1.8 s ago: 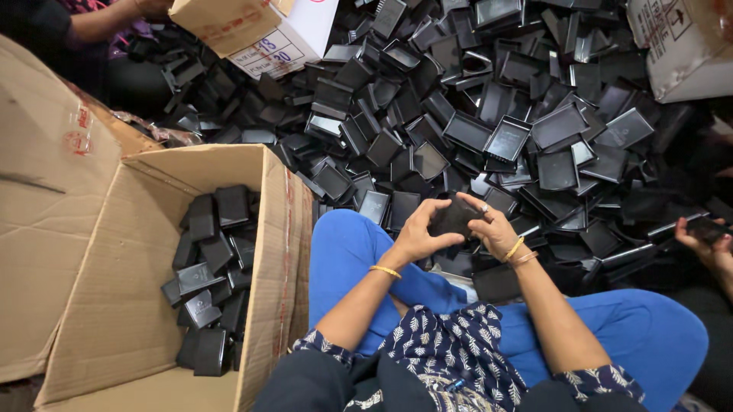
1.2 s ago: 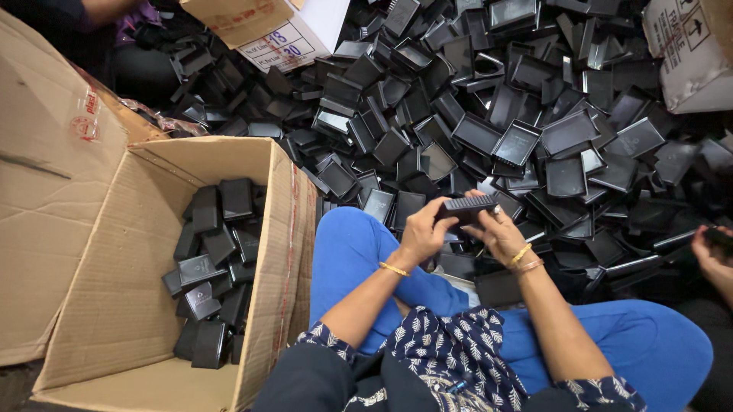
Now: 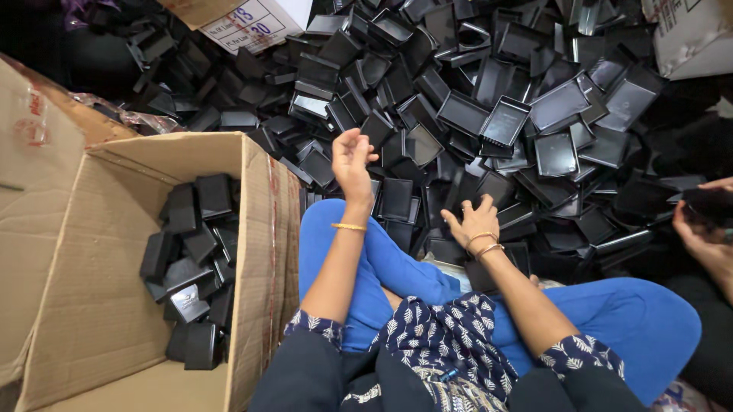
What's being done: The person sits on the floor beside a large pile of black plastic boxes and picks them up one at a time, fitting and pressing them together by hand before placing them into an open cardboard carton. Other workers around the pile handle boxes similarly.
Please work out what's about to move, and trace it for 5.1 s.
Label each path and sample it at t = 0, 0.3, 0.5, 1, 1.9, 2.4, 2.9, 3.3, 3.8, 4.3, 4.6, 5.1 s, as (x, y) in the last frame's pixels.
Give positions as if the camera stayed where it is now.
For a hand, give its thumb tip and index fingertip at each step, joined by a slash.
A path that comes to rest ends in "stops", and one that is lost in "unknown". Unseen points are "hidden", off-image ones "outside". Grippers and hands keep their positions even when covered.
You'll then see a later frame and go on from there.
black plastic box: hidden hidden hidden (469, 201) (459, 201) (456, 191) (444, 203) (448, 208) (442, 207) (448, 189) (445, 193) (118, 232)
left hand: (362, 139)/(357, 131) (385, 152)/(373, 141) (389, 156)/(378, 146) (407, 171)/(396, 157) (504, 89)/(500, 77) (454, 72)/(455, 57) (443, 215)/(435, 185) (445, 227)/(442, 196) (445, 224)/(440, 194) (436, 206)/(430, 185) (428, 198)/(424, 189) (320, 168)/(302, 157)
right hand: (441, 212)/(464, 202) (442, 206)/(465, 202) (443, 208)/(461, 207) (463, 195)/(470, 191) (441, 208)/(470, 184) (450, 200)/(475, 176) (459, 199)/(468, 164) (462, 205)/(470, 162) (462, 199)/(472, 158) (473, 183)/(460, 167) (457, 186)/(457, 177) (446, 236)/(452, 207)

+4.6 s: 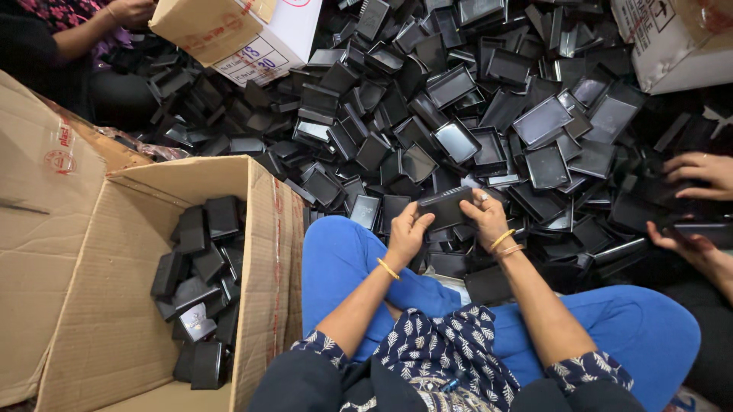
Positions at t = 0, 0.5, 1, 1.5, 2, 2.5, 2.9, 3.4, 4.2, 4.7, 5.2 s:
black plastic box: (446, 209) (133, 253) (163, 249) stops
black plastic box: hidden hidden hidden hidden hidden hidden (496, 185) (480, 196) (492, 206) (453, 216) (452, 212)
black plastic box lid: (457, 141) (457, 141) (457, 141) (457, 141) (457, 141) (457, 141) (457, 141) (463, 142) (463, 136) (447, 208) hidden
left hand: (429, 215)/(425, 207) (323, 188)/(306, 178) (447, 198)/(441, 188) (460, 240)/(448, 214) (442, 237)/(444, 221) (440, 217)/(423, 190) (426, 200)/(399, 176) (464, 149)/(458, 127) (465, 156)/(449, 149) (449, 225)/(435, 205) (456, 233)/(444, 203)
right hand: (458, 203)/(457, 194) (450, 253)/(455, 224) (448, 241)/(459, 227) (477, 274)/(479, 239) (481, 276)/(496, 239) (476, 243)/(498, 210) (486, 198)/(509, 172) (466, 207)/(482, 187) (505, 195)/(494, 186) (462, 207)/(449, 199) (467, 202)/(461, 188)

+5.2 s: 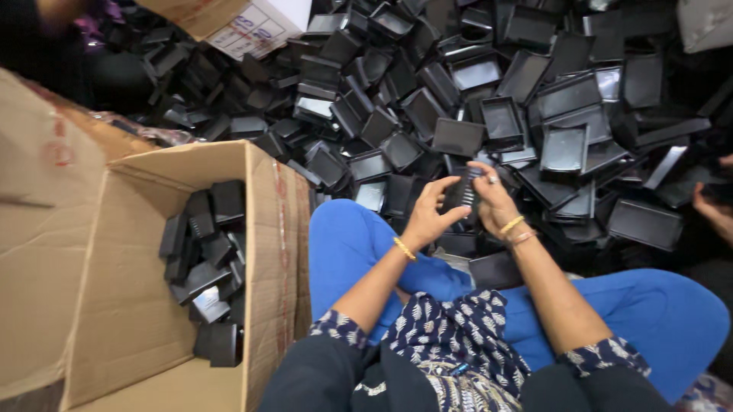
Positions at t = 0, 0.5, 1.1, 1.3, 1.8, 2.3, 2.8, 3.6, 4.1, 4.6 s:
black plastic box: (462, 191) (473, 182) (422, 157) (234, 164) (222, 323) stops
black plastic box: hidden hidden hidden hidden (444, 195) (450, 186) (457, 189) (446, 178) (459, 182) (468, 186)
left hand: (466, 211)/(454, 179) (465, 202)/(457, 177) (416, 174)/(411, 173) (279, 177)/(279, 165) (445, 187)/(433, 172) (454, 196)/(452, 183) (447, 193)/(452, 184) (438, 182)/(445, 173) (455, 191)/(454, 177) (467, 199)/(461, 181)
right hand: (479, 178)/(472, 163) (491, 178)/(479, 167) (472, 190)/(477, 176) (468, 219)/(475, 188) (466, 206)/(472, 187) (463, 204)/(475, 175) (505, 197)/(533, 169) (525, 169)/(560, 159) (549, 174)/(597, 139) (484, 179)/(504, 144)

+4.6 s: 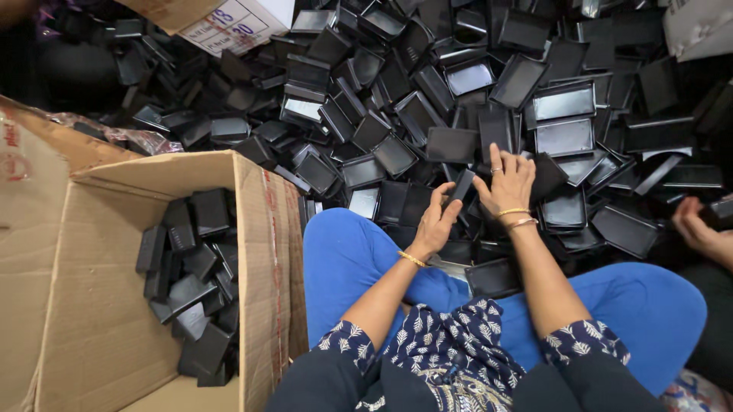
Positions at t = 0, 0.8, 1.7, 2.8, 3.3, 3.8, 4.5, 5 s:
black plastic box: (459, 190) (445, 185) (449, 193) (449, 184) (118, 226) (163, 211) stops
black plastic box: hidden hidden hidden hidden hidden (448, 181) (434, 176) (421, 169)
left hand: (458, 203)/(451, 183) (440, 196)/(433, 173) (449, 214)/(447, 186) (439, 190)/(431, 178) (335, 175)/(324, 162) (437, 185)/(429, 172) (424, 178)/(433, 168) (417, 174)/(417, 160)
right hand: (473, 181)/(493, 146) (476, 199)/(482, 181) (475, 205)/(481, 161) (466, 179)/(467, 168) (477, 199)/(489, 169) (479, 199)/(487, 183) (448, 201)/(454, 187) (529, 174)/(570, 149)

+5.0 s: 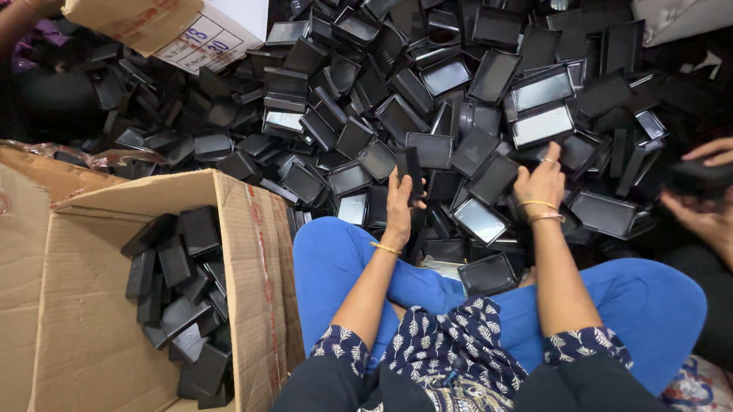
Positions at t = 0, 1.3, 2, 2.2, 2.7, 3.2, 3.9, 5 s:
black plastic box: (409, 172) (416, 176) (416, 166) (448, 181) (462, 204) (466, 192) (121, 242) hidden
black plastic box: hidden hidden hidden hidden hidden hidden (509, 191) (491, 175)
left hand: (406, 177)/(405, 163) (416, 182)/(415, 169) (425, 172)/(417, 154) (453, 196)/(446, 166) (467, 221)/(468, 189) (449, 193)/(438, 178) (361, 172)/(342, 163) (430, 82)/(427, 72)
right hand: (517, 168)/(556, 141) (468, 125)/(485, 96) (488, 144)/(505, 131) (493, 190)/(506, 157) (476, 212)/(474, 181) (479, 197)/(476, 186) (488, 218)/(497, 181) (522, 162)/(474, 158)

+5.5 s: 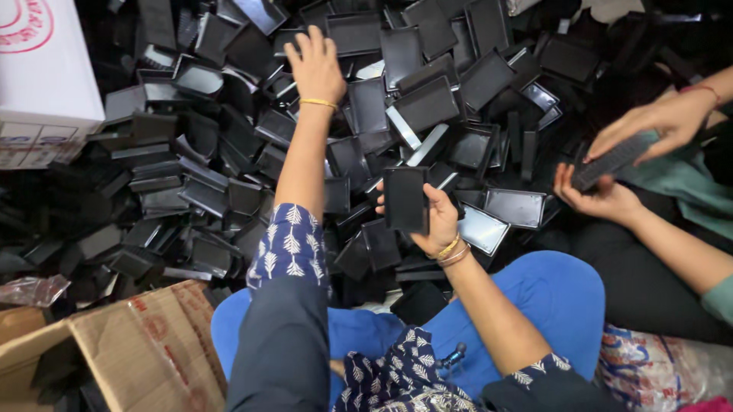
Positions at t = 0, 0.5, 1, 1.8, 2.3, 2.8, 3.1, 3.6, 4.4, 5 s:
black plastic box: (405, 199) (414, 191) (355, 249) (361, 235) (367, 229) (195, 262) outside stops
left hand: (335, 58)/(328, 33) (321, 141)/(311, 134) (338, 217)/(335, 212) (373, 235)/(356, 206) (364, 223)/(351, 211) (233, 266)/(238, 261) (223, 298)/(197, 292) (215, 297)/(190, 309) (277, 249)/(278, 237) (316, 235)/(318, 226)
right hand: (427, 184)/(391, 178) (417, 178)/(421, 147) (362, 233)/(347, 215) (377, 211)/(370, 180) (391, 188)/(382, 176) (397, 203)/(391, 183) (405, 235)/(392, 201) (401, 222)/(394, 201) (405, 225)/(395, 195) (406, 230)/(395, 202)

